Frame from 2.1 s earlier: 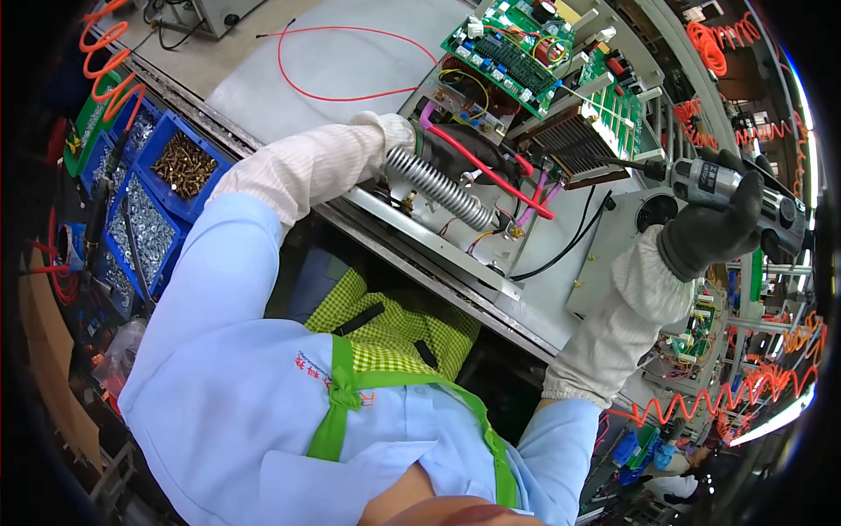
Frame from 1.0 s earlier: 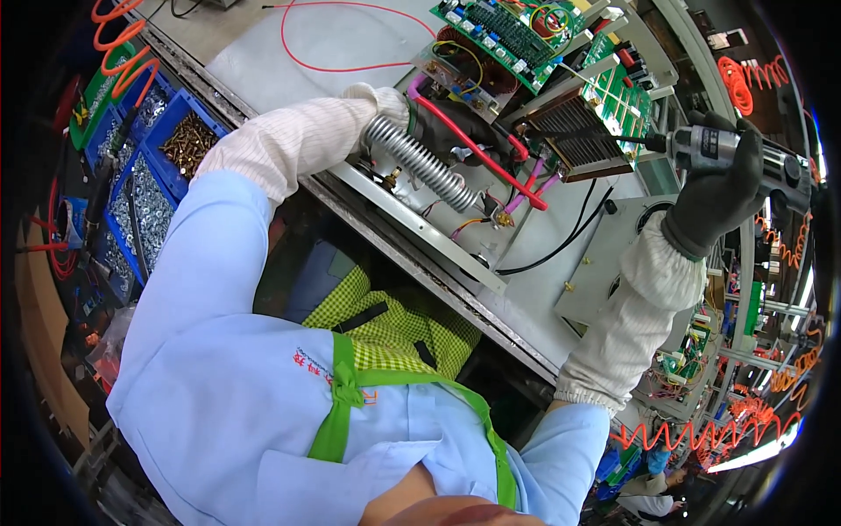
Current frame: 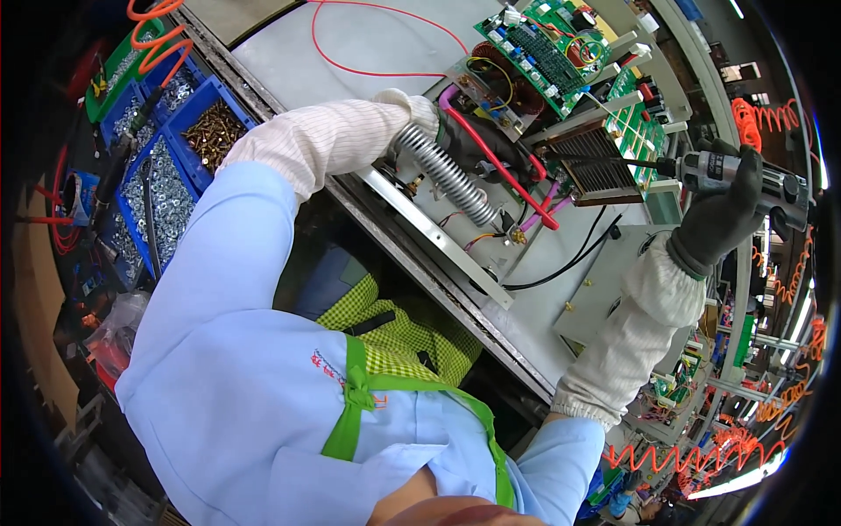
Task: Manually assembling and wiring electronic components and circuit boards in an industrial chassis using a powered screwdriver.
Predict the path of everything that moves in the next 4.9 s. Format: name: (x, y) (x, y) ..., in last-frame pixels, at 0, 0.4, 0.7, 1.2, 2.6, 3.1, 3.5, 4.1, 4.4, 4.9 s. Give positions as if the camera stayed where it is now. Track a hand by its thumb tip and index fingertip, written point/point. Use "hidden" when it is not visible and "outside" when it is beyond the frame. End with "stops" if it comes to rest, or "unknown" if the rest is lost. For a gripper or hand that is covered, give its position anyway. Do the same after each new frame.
silver pneumatic driver with long bit: (736, 179) (736, 181) (736, 174) (754, 251) (737, 250) (741, 246) (741, 195) stops
left hand: (420, 139)/(421, 137) (420, 142)/(422, 139) (418, 143)/(420, 139) (399, 141)/(404, 137) (387, 113)/(384, 104) (396, 146)/(403, 133) (402, 150)/(411, 139) (407, 150)/(415, 140) (409, 151)/(418, 139) (414, 151)/(421, 139)
right hand: (746, 158)/(736, 140) (745, 165)/(739, 144) (751, 161)/(750, 137) (779, 252)/(767, 215) (760, 248)/(757, 215) (768, 251)/(763, 215) (756, 185)/(752, 165) (755, 181)/(752, 163) (756, 177)/(753, 159) (758, 184)/(750, 163)

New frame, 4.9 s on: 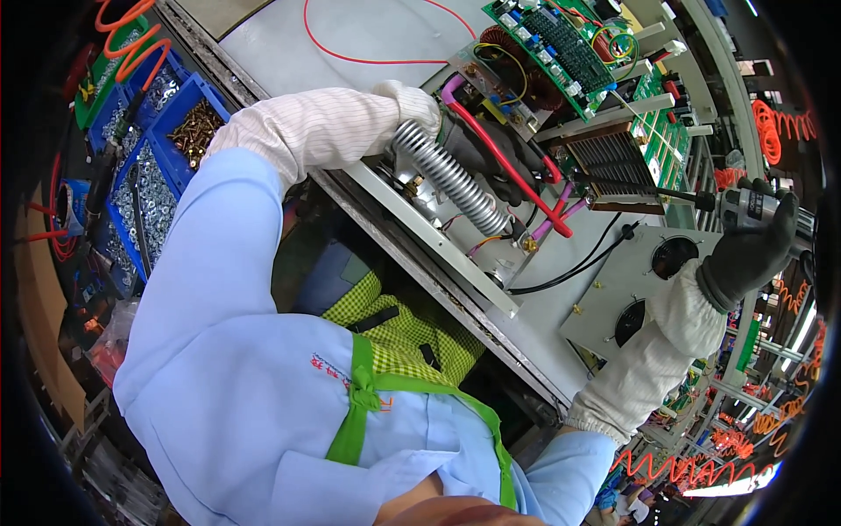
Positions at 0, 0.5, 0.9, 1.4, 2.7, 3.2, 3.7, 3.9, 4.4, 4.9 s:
silver pneumatic driver with long bit: (765, 213) (765, 216) (765, 217) (765, 220) (771, 282) (765, 267) (765, 240) (767, 241) (768, 243) (760, 243)
left hand: (417, 142)/(425, 128) (418, 142)/(425, 127) (418, 141)/(425, 126) (421, 142)/(427, 125) (420, 148)/(424, 125) (427, 111)/(428, 121) (423, 152)/(425, 154) (423, 158)/(426, 156) (422, 162)/(427, 159) (415, 151)/(422, 148)
right hand: (784, 209)/(777, 182) (783, 211)/(777, 182) (786, 210)/(774, 185) (785, 213)/(773, 188) (794, 280)/(792, 251) (783, 266)/(776, 236) (785, 233)/(777, 211) (783, 232)/(776, 209) (781, 233)/(773, 210) (757, 237)/(762, 219)

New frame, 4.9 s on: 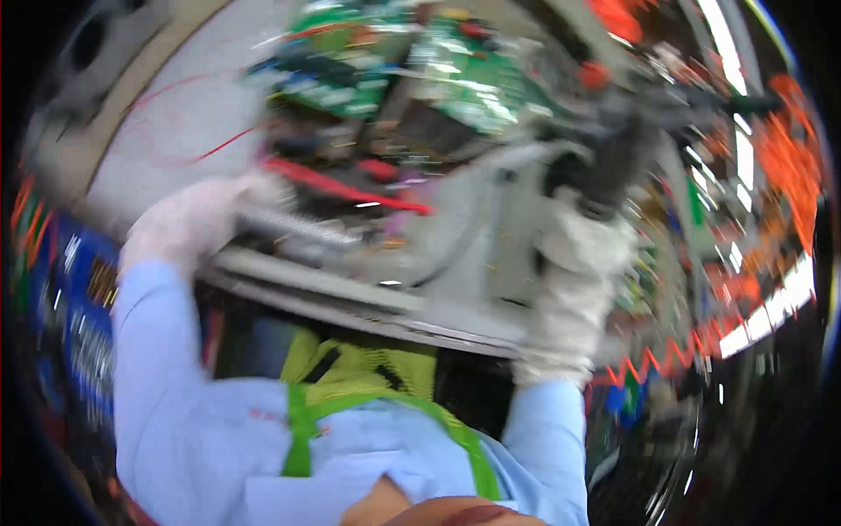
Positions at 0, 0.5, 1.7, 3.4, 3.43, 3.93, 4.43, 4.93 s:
silver pneumatic driver with long bit: (628, 116) (763, 287) (575, 412) hidden hidden hidden hidden hidden
short red cable with purple ends: hidden hidden hidden (443, 267) (442, 268) (451, 302) stops
small silver wrench: hidden hidden hidden (101, 344) (104, 343) (162, 351) (161, 366) (161, 366)
left hand: (285, 204)/(290, 198) (283, 175)/(291, 168) (146, 168)/(151, 167) (113, 368)/(106, 366) (113, 367)/(106, 365) (173, 386)/(158, 373) (121, 345)/(118, 333) (61, 384)/(59, 364)

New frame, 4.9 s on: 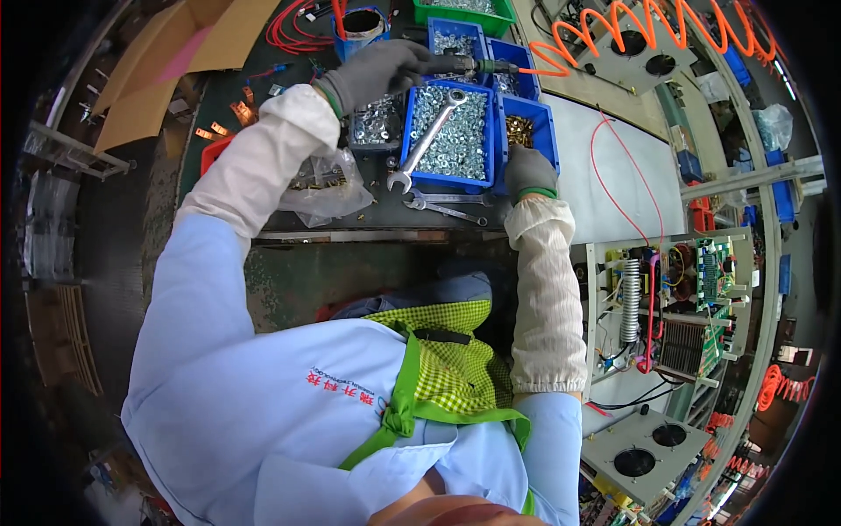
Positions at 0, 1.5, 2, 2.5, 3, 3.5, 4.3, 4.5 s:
short red cable with purple ends: (598, 409) (605, 418) (525, 473) (460, 404) (542, 450) (651, 448) (671, 403) (671, 400)
left hand: (412, 64)/(425, 65) (604, 423)/(610, 413) (613, 456)/(606, 441) (449, 437)/(449, 430) (507, 437)/(514, 432) (661, 424)/(650, 423) (685, 366)/(673, 381) (686, 363)/(675, 379)
right hand: (517, 160)/(514, 156) (586, 428)/(587, 432) (645, 424)/(648, 423) (521, 421)/(527, 420) (559, 453)/(551, 449) (625, 438)/(632, 431) (703, 352)/(708, 346) (703, 352)/(707, 345)

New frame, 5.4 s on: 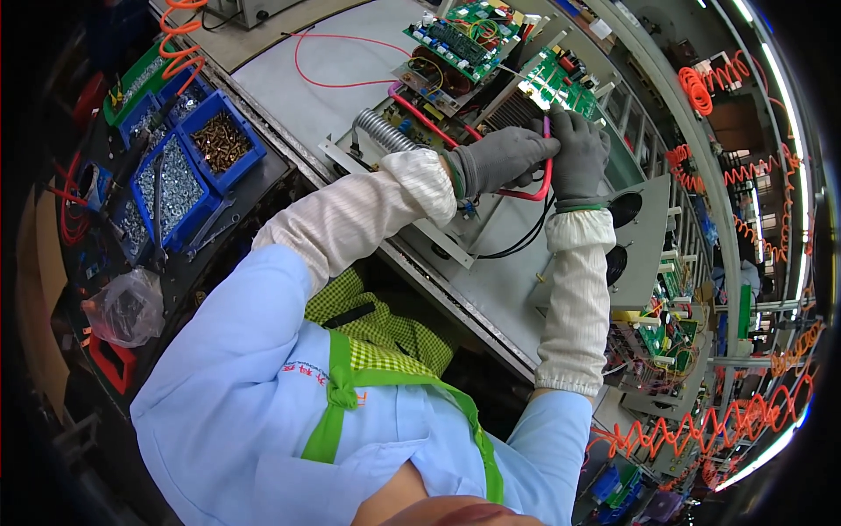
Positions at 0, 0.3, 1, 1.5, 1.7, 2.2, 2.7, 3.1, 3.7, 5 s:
short red cable with purple ends: (541, 195) (541, 199) (540, 198) (541, 200) (545, 201) (538, 202) (523, 200) (502, 184) (504, 183) (511, 191)
left hand: (552, 147)/(547, 168) (515, 110)/(513, 108) (525, 146)/(514, 135) (534, 133)/(534, 141) (544, 129)/(536, 131) (541, 122)/(544, 114) (547, 123)/(545, 134) (516, 155)/(514, 148) (524, 117)/(524, 132) (532, 126)/(539, 116)

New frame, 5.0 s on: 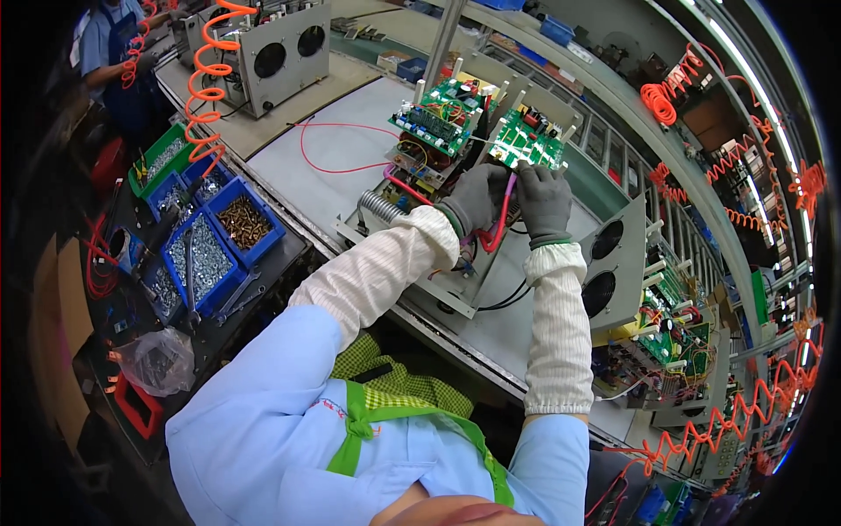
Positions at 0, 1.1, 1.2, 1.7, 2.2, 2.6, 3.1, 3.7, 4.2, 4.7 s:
black pneumatic screwdriver: hidden (556, 430) (561, 431) (691, 349) (616, 122) (616, 120) (590, 86) stops
short red cable with purple ends: (494, 243) (471, 212) (473, 215) (488, 233) (492, 241) (491, 244) (497, 246) (498, 243) (501, 240) (515, 227)
left hand: (509, 183)/(514, 173) (504, 164)/(498, 159) (507, 169)/(500, 162) (526, 189)/(513, 179) (533, 190)/(521, 182) (520, 169)/(526, 180) (519, 162)/(527, 175) (530, 174)/(531, 188) (507, 250)/(501, 240) (527, 235)/(524, 246)
right hand: (522, 176)/(522, 163) (541, 422)/(551, 430) (546, 421)/(552, 425) (686, 330)/(715, 304) (602, 98)/(620, 92) (605, 98)/(617, 98) (573, 65)/(596, 65) stops

